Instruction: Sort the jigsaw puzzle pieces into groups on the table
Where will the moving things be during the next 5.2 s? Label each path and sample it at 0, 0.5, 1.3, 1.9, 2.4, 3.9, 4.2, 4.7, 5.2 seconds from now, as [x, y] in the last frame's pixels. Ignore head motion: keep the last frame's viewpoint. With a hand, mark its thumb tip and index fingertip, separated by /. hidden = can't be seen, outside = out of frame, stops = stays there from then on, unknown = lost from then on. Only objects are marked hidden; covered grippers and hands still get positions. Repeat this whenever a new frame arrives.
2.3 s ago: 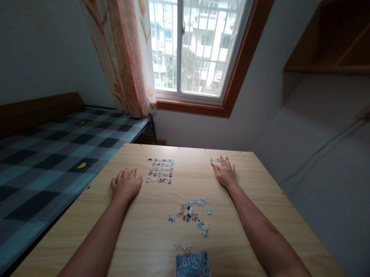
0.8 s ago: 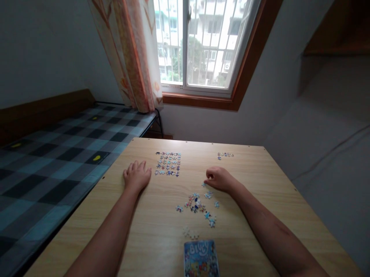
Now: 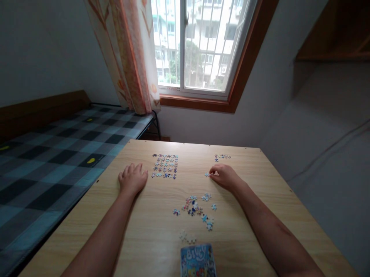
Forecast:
light blue puzzle piece: [208, 175] [213, 172] [221, 161] stops
light blue puzzle piece: [194, 199] [194, 199] [194, 199] [194, 199] [199, 187] [223, 160] stops
pale blue puzzle piece: [208, 195] [208, 195] [208, 195] [208, 195] [208, 195] [208, 195] [208, 195] [208, 195] [217, 178]
right hand: [211, 176]/[210, 176] [215, 171]/[212, 173] [224, 163]/[221, 163] [223, 162]/[220, 160] [202, 185]/[199, 187] [226, 163]/[223, 163] [226, 163]/[223, 162] [214, 180]/[217, 181] [220, 180]/[219, 180]

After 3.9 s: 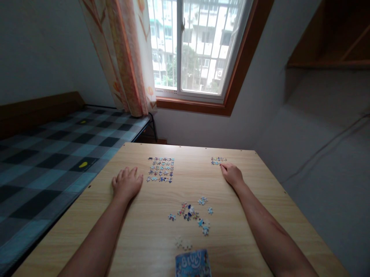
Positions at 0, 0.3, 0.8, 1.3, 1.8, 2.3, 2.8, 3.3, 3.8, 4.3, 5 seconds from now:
pale blue puzzle piece: [204, 199] [204, 199] [204, 199] [214, 182] [225, 165] stops
pale blue puzzle piece: [202, 202] [202, 202] [202, 202] [202, 202] [202, 202] [202, 202] [202, 202] [202, 200] [230, 170] [227, 164] [227, 164]
right hand: [222, 166]/[219, 166] [222, 166]/[220, 165] [211, 184]/[213, 184] [217, 183]/[216, 183] [227, 165]/[226, 167] [225, 165]/[224, 165] [224, 165]/[222, 164] [206, 200]/[206, 197] [231, 170]/[230, 171] [229, 164]/[228, 164] [195, 194]/[192, 196]

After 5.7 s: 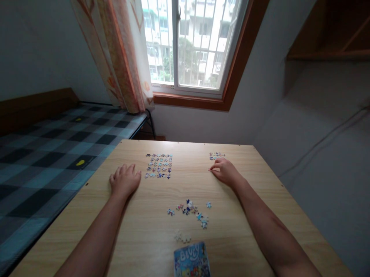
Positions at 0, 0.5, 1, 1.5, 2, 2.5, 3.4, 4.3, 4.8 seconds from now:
pink and orange puzzle piece: [210, 170] [213, 163] stops
navy and white puzzle piece: [189, 202] [189, 202] [189, 202] [189, 201] [217, 167] [217, 163] stops
pink patterned puzzle piece: [180, 207] [180, 207] [180, 207] [180, 207] [180, 207] [180, 207] [187, 195] [223, 172] [221, 164]
blue patterned puzzle piece: [171, 212] [171, 212] [171, 212] [171, 212] [171, 212] [171, 212] [171, 212] [189, 185] [198, 178]
left hand: [138, 171]/[132, 165] [138, 171]/[133, 165] [138, 170]/[132, 165] [138, 171]/[133, 165] [138, 171]/[133, 165] [138, 170]/[133, 165] [158, 180]/[159, 181] [189, 186]/[188, 187] [198, 176]/[196, 179]
right hand: [212, 170]/[210, 171] [214, 163]/[212, 164] [214, 163]/[211, 163] [194, 199]/[190, 203] [219, 170]/[217, 169] [220, 165]/[217, 164] [188, 196]/[190, 197] [224, 174]/[223, 175] [223, 167]/[220, 162]

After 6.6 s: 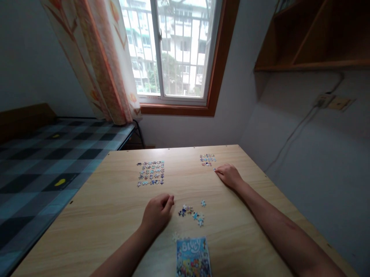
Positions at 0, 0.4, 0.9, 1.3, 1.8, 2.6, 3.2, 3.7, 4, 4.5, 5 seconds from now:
dark blue and white puzzle piece: [184, 209] [184, 209] [184, 209] [184, 209] [186, 205] [204, 183] [221, 168] [218, 164] stops
blue and purple puzzle piece: [181, 213] [181, 213] [181, 213] [181, 213] [183, 209] [185, 200] [184, 198] [185, 197] [185, 197] [185, 197] [185, 194]
left hand: [173, 197]/[172, 209] [173, 197]/[171, 209] [173, 197]/[172, 208] [177, 201]/[178, 206] [172, 210]/[181, 214] [179, 208]/[185, 204] [179, 208]/[183, 204] [180, 208]/[184, 203] [180, 207]/[184, 201] [179, 208]/[186, 204] [175, 206]/[181, 203]
right hand: [216, 172]/[215, 174] [217, 167]/[213, 167] [217, 167]/[213, 166] [204, 185]/[199, 187] [195, 203]/[188, 205] [204, 183]/[206, 185] [224, 169]/[220, 169] [221, 168]/[217, 165] [221, 167]/[217, 165] [216, 171]/[211, 168] [190, 200]/[186, 197]

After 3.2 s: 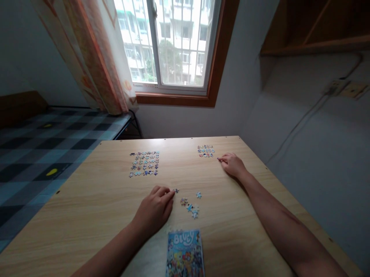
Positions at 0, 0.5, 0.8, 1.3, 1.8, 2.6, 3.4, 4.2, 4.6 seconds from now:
blue and purple puzzle piece: [177, 190] [178, 189] [178, 189] [178, 189] [178, 186] [202, 160] stops
brown and yellow puzzle piece: [184, 202] [184, 202] [184, 202] [184, 202] [184, 202] [184, 202] [185, 202] [198, 176] [207, 168]
left hand: [171, 200]/[176, 196] [173, 200]/[178, 195] [172, 199]/[178, 193] [172, 201]/[179, 196] [168, 198]/[175, 195] [166, 197]/[172, 195] [166, 198]/[173, 196] [168, 199]/[175, 198] [177, 205]/[184, 200]
right hand: [222, 161]/[218, 161] [218, 159]/[215, 157] [218, 159]/[215, 157] [213, 162]/[208, 160] [184, 192]/[180, 189] [206, 164]/[203, 162] [188, 202]/[185, 200] [197, 175]/[198, 180] [211, 163]/[208, 162]

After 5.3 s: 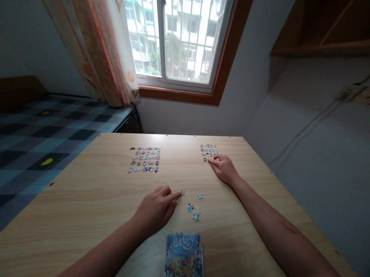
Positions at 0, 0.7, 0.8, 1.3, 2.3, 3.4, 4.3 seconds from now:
pale multicolored puzzle piece: [183, 193] [183, 192] [183, 192] [208, 173] [213, 160] stops
sky blue puzzle piece: [201, 196] [201, 196] [201, 196] [201, 196] [201, 196] [221, 167] [217, 161]
left hand: [174, 202]/[182, 195] [174, 202]/[181, 196] [174, 203]/[182, 197] [173, 201]/[179, 199] [173, 199]/[179, 194] [170, 198]/[175, 201] [170, 198]/[175, 201]
right hand: [211, 163]/[208, 161] [201, 177]/[197, 177] [193, 189]/[190, 189] [209, 174]/[209, 175] [216, 160]/[214, 161] [222, 168]/[219, 169] [215, 161]/[211, 158]

